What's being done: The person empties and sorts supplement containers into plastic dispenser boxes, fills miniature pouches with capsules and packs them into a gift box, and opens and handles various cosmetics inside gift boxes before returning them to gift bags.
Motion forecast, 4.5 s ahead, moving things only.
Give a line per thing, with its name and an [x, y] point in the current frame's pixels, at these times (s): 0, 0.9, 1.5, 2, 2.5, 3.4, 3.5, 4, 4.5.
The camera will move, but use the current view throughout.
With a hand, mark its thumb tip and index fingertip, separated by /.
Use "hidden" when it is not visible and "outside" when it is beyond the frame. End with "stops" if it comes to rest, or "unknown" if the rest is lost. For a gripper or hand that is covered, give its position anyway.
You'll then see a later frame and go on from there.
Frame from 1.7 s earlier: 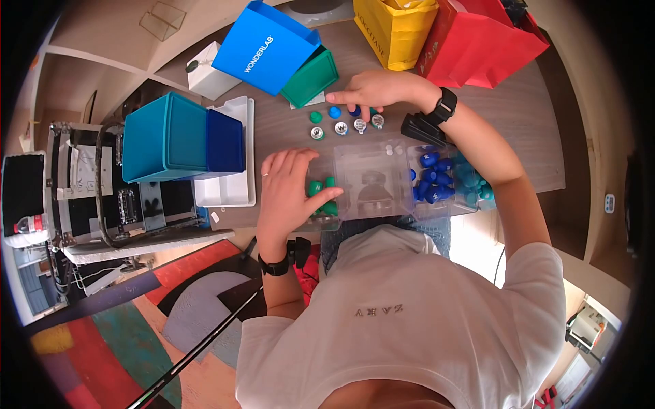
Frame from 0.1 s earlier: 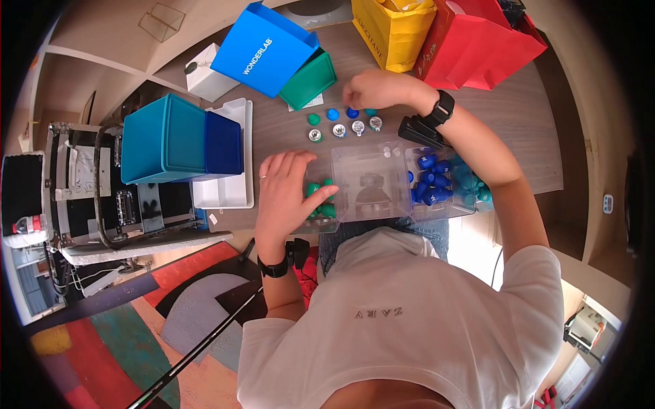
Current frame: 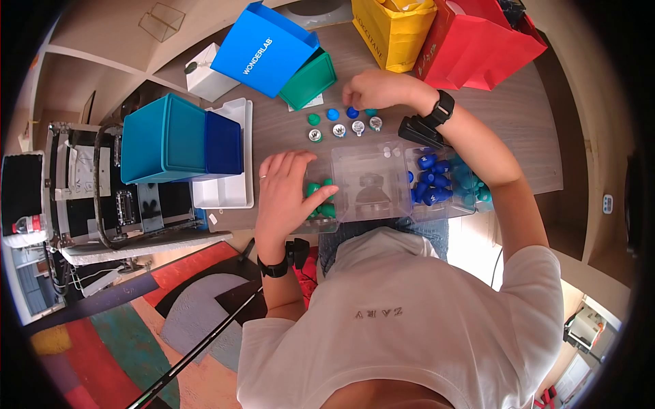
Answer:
teal mini bottle body with foil seal: [376, 124] [374, 124] [355, 124] [350, 175] [351, 173] [353, 180] [353, 179] [353, 181] [338, 171]
right hand: [356, 106]/[349, 101] [380, 120]/[373, 109] [370, 129]/[352, 116] [364, 170]/[344, 169] [363, 160]/[353, 169] [354, 165]/[350, 174] [354, 165]/[350, 174] [353, 169]/[348, 175] [353, 169]/[344, 157]

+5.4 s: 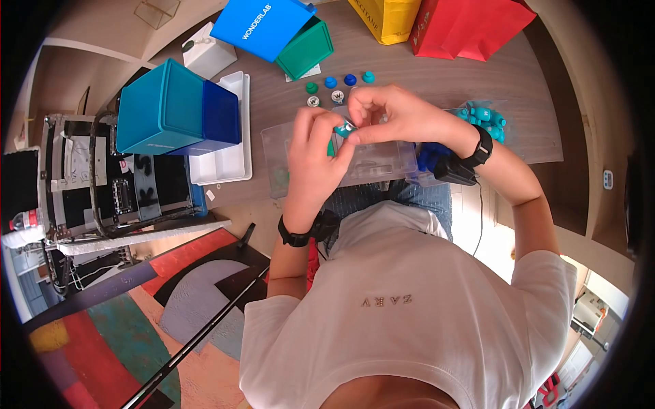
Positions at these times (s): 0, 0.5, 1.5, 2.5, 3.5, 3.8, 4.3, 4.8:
right hand: [354, 138]/[363, 124] [356, 122]/[359, 121] [358, 122]/[359, 127] [358, 124]/[362, 124] [359, 131]/[353, 126] [360, 132]/[357, 129] [360, 132]/[358, 130] [363, 119]/[346, 118]

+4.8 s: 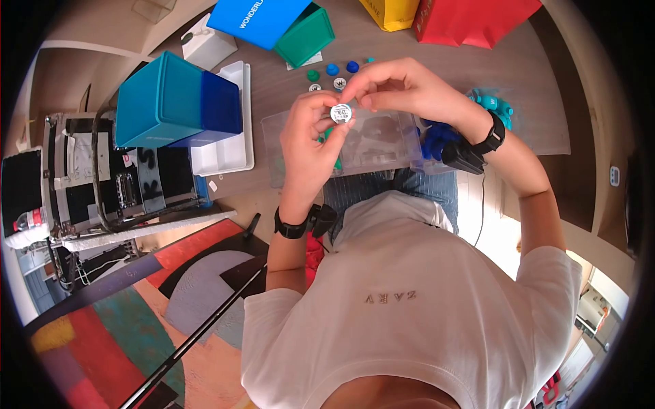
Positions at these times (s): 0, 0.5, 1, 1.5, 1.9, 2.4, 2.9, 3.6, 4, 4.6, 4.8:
teal mini bottle body with foil seal: [341, 113] [343, 112] [350, 119] [352, 120] [354, 114] [373, 54] [377, 78] stops
left hand: [347, 120]/[333, 98] [351, 120]/[335, 100] [359, 122]/[345, 104] [365, 128]/[346, 112] [359, 127]/[333, 95] [328, 131]/[310, 113] [331, 134]/[316, 119] [362, 154]/[342, 101] [359, 152]/[346, 106] [355, 149]/[345, 107] [354, 148]/[344, 107]
right hand: [364, 105]/[346, 104] [366, 118]/[340, 114] [364, 111]/[346, 108] [364, 119]/[357, 113] [367, 126]/[343, 100] [382, 58]/[370, 48] [386, 82]/[377, 72] [428, 121]/[420, 63] [420, 144]/[422, 87] [422, 139]/[418, 79] [421, 138]/[417, 79]

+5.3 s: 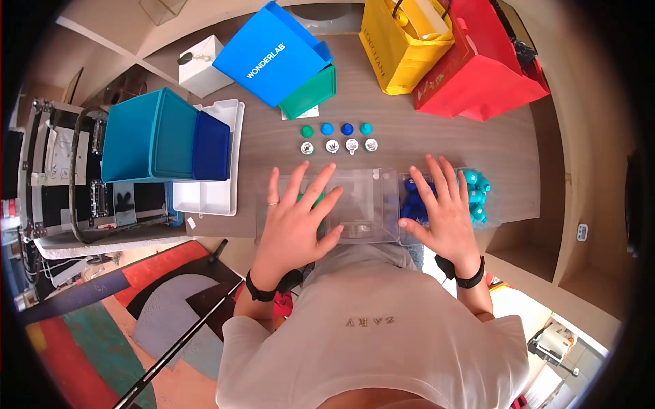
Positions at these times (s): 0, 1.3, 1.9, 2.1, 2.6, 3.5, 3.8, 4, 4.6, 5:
teal mini bottle body with foil seal: [370, 145] [370, 145] [370, 145] [370, 145] [370, 145] [349, 185] [343, 184] [345, 185] [339, 179] [337, 181]
teal mini bottle cap: [365, 129] [365, 129] [374, 125] [383, 118] [396, 113] hidden hidden hidden [378, 146] [369, 148]
left hand: [337, 227]/[337, 192] [318, 215]/[309, 201] [316, 212]/[309, 200] [317, 212]/[310, 199] [316, 211]/[308, 198] [342, 203]/[330, 183] [341, 195]/[331, 181] [341, 193]/[336, 178] [340, 194]/[339, 171] [338, 195]/[337, 186]
right hand: [401, 221]/[414, 168] [370, 138]/[365, 120] [373, 125]/[370, 119] [376, 118]/[378, 119] [377, 110]/[381, 117] [356, 211]/[355, 194] [362, 200]/[359, 191] [365, 194]/[361, 188] [376, 161]/[359, 152] [371, 164]/[352, 158]

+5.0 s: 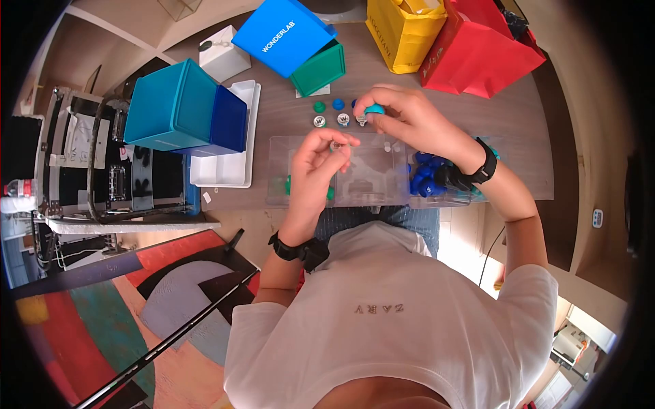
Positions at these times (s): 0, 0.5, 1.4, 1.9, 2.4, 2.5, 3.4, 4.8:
teal mini bottle body with foil seal: [348, 142] [345, 146] [347, 146] [344, 145] [344, 149] [345, 150] [341, 139] [369, 167]
teal mini bottle cap: [375, 110] [359, 128] [354, 137] [351, 137] [350, 141] [351, 142] [348, 128] [376, 161]
left hand: [345, 147]/[345, 139] [358, 153]/[345, 131] [355, 151]/[339, 134] [352, 153]/[335, 135] [352, 156]/[337, 140] [352, 158]/[337, 141] [347, 142]/[333, 126] [372, 173]/[369, 153]
right hand: [374, 116]/[357, 111] [379, 125]/[348, 119] [367, 137]/[360, 127] [368, 140]/[361, 130] [368, 144]/[360, 134] [368, 146]/[361, 135] [354, 138]/[346, 123] [416, 42]/[402, 40]

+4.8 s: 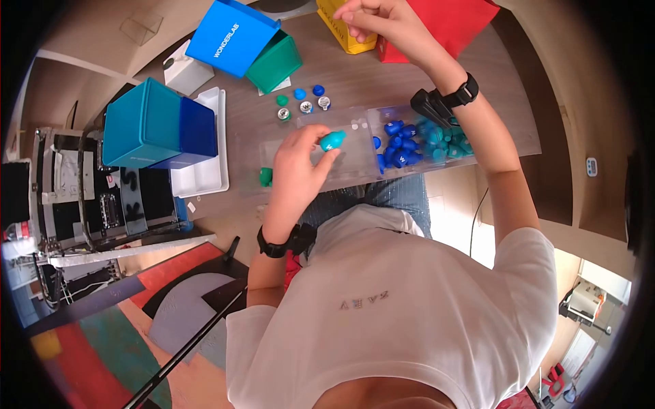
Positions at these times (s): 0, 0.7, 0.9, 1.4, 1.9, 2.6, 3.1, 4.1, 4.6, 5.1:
teal mini bottle body with foil seal: [327, 143] [340, 142] [358, 150] hidden hidden hidden hidden hidden hidden hidden
teal mini bottle cap: [337, 138] [341, 131] [364, 145] hidden hidden hidden hidden hidden hidden hidden
dark blue mini bottle body with foil seal: [323, 102] [323, 102] [323, 102] [323, 102] [323, 102] [292, 89] [298, 115] [290, 128] [290, 128] [296, 132]
dark blue mini bottle cap: [318, 90] [318, 90] [318, 90] [318, 90] [318, 90] hidden hidden [317, 90] [300, 90] [303, 119]
left hand: [335, 150]/[327, 131] [342, 150]/[332, 132] [366, 159]/[352, 143] [300, 138]/[288, 129] [304, 145]/[293, 134] [291, 127]/[276, 114] [309, 121]/[292, 107] [299, 133]/[283, 116] [300, 131]/[279, 122] [305, 138]/[285, 123]
right hand: [348, 13]/[336, 16] [360, 157]/[335, 116] [370, 168]/[350, 129] [471, 140]/[449, 117] [339, 92]/[310, 89] [305, 97]/[290, 88] [307, 112]/[290, 103] [318, 92]/[309, 83] [298, 92]/[297, 88] [307, 123]/[302, 114]

